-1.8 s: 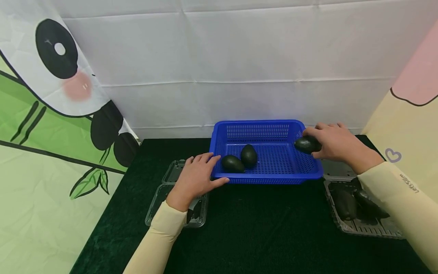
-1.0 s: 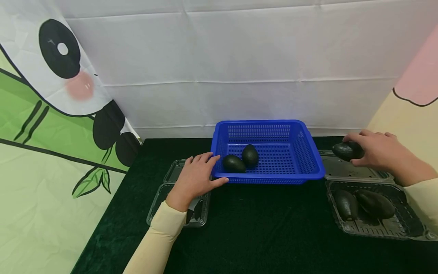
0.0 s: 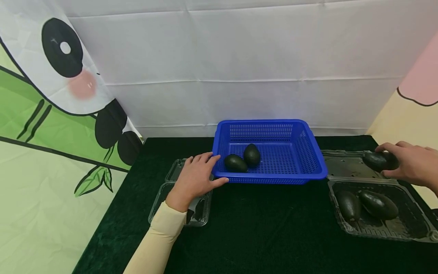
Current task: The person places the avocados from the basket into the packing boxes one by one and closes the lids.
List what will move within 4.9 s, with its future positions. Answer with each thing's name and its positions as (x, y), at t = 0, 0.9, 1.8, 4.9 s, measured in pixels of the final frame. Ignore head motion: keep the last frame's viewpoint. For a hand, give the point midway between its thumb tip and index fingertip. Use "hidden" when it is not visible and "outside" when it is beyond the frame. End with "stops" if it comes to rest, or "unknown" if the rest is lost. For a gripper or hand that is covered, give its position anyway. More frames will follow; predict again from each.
dark green avocado: (381, 161) (382, 170) (386, 192) (383, 199)
right hand: (376, 163) (377, 172) (379, 191) unknown

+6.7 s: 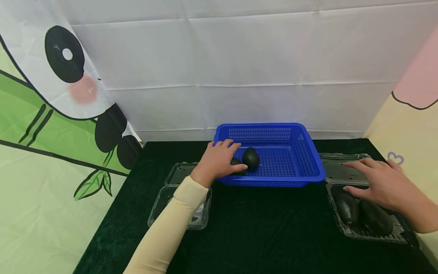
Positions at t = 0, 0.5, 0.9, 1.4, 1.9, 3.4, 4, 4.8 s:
dark green avocado: (237, 165) (237, 165) (237, 165) (237, 166) (237, 167) (237, 165) (237, 157) (233, 156)
left hand: (237, 155) (237, 155) (236, 157) (234, 160) (234, 164) (231, 164) (231, 157) (227, 155)
right hand: (337, 177) (313, 166) (301, 160) (290, 158) (288, 160) stops

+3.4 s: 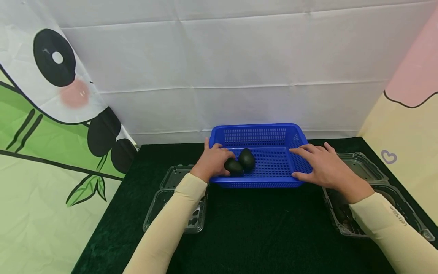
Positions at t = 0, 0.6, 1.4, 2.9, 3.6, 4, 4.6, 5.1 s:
dark green avocado: (233, 167) (232, 159) (229, 158) (187, 168) (171, 173) (173, 176) (172, 183) (172, 190)
left hand: (227, 165) (226, 158) (223, 157) (179, 168) (164, 173) (166, 176) (165, 182) (165, 188)

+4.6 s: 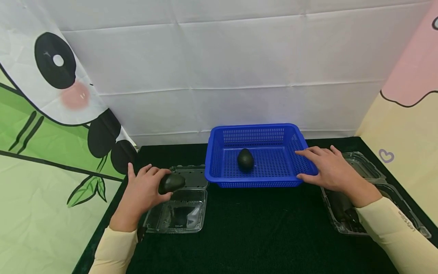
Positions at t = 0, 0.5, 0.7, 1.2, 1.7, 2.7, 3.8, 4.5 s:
dark green avocado: (172, 183) (172, 190) (171, 192) (172, 197) (173, 202) (177, 214) stops
left hand: (165, 183) (165, 189) (165, 190) (166, 193) unknown
right hand: (290, 164) (290, 165) (291, 165) (291, 165) (290, 166) (291, 167) (282, 162) (277, 163)

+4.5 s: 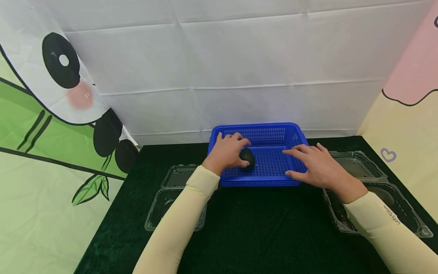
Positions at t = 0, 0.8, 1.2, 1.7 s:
left hand: (244, 154) (249, 146) stops

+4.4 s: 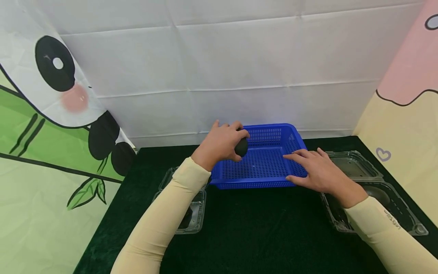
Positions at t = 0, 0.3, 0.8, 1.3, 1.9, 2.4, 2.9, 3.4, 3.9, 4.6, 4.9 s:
dark green avocado: (240, 147) (238, 147) (223, 147) (197, 151) (180, 157) (182, 166) (184, 176) (187, 188) (188, 192) (192, 207) (192, 207)
left hand: (240, 148) (237, 149) (223, 149) (197, 151) (179, 159) (182, 166) (185, 176) (188, 188) (189, 192) (187, 191) (185, 190)

